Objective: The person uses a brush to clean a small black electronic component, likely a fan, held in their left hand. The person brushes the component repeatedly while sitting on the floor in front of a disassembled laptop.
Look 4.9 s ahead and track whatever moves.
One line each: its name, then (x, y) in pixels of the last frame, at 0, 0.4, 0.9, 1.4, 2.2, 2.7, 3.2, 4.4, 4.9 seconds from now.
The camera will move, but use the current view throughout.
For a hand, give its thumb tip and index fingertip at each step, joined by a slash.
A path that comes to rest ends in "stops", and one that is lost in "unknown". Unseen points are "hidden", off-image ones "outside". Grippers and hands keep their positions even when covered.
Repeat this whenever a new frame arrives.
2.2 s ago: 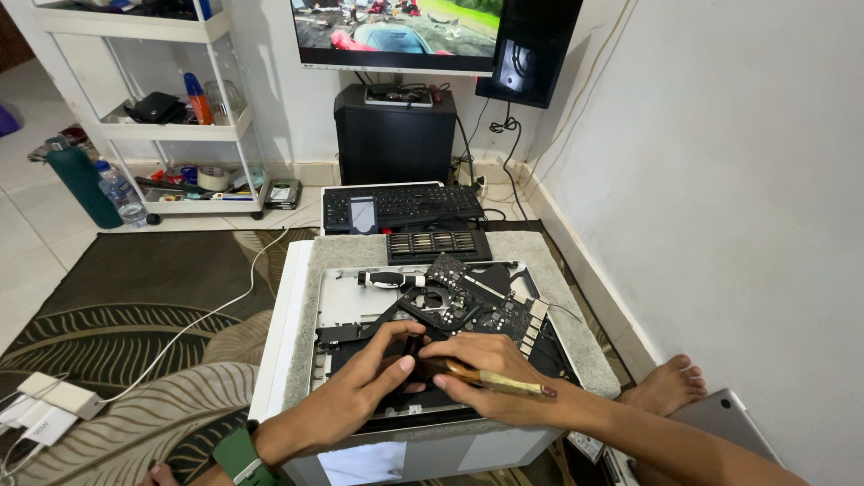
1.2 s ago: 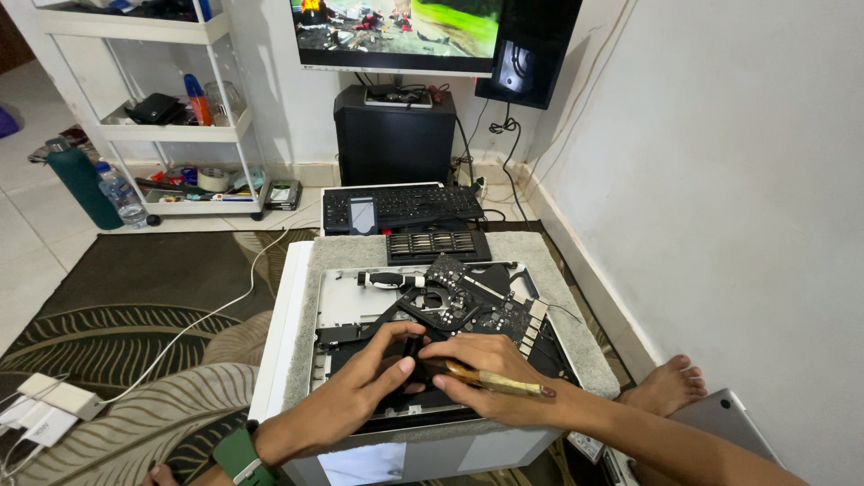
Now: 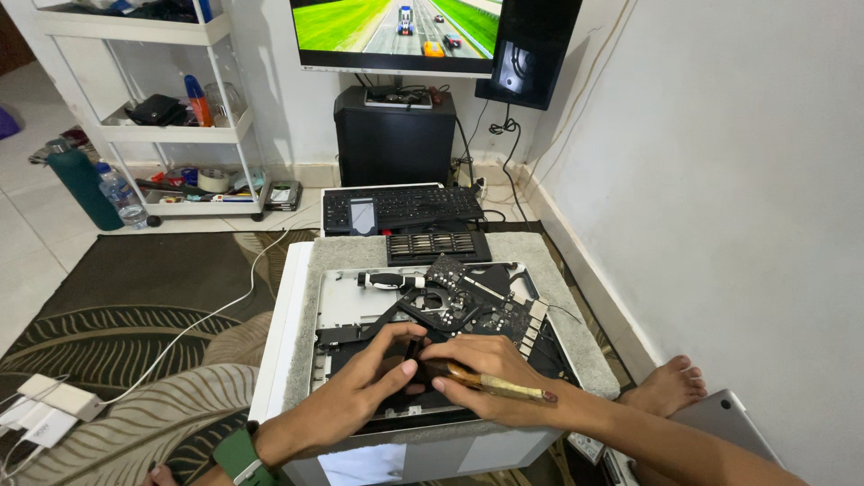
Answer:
wooden-handled paintbrush: (490, 382) (490, 382) (490, 382) (491, 382) (496, 383) (494, 379) (492, 379) (490, 364) (490, 368)
right hand: (434, 380)/(420, 357) (434, 380)/(420, 357) (434, 379)/(419, 359) (435, 381)/(419, 359) (439, 375)/(424, 353) (439, 372)/(424, 349) (439, 373)/(424, 349) (442, 358)/(437, 337) (442, 362)/(450, 344)

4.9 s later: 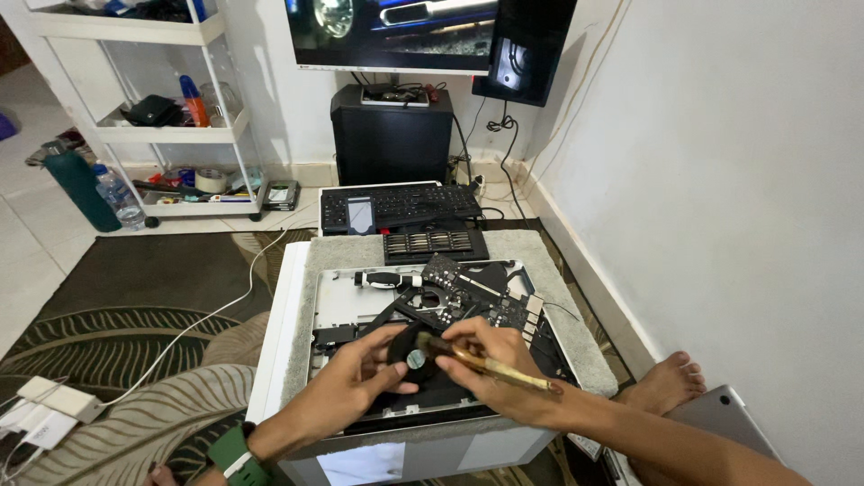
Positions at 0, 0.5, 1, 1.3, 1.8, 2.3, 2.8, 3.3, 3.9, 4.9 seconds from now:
wooden-handled paintbrush: (487, 364) (478, 355) (475, 360) (476, 361) (475, 361) (480, 350) (482, 349) (482, 350) (475, 361) (475, 349)
right hand: (439, 359)/(447, 341) (436, 371)/(427, 360) (436, 369)/(421, 353) (435, 369)/(419, 352) (435, 369)/(423, 354) (440, 355)/(425, 340) (442, 352)/(430, 335) (440, 353)/(427, 336) (436, 369)/(420, 354) (440, 356)/(431, 345)

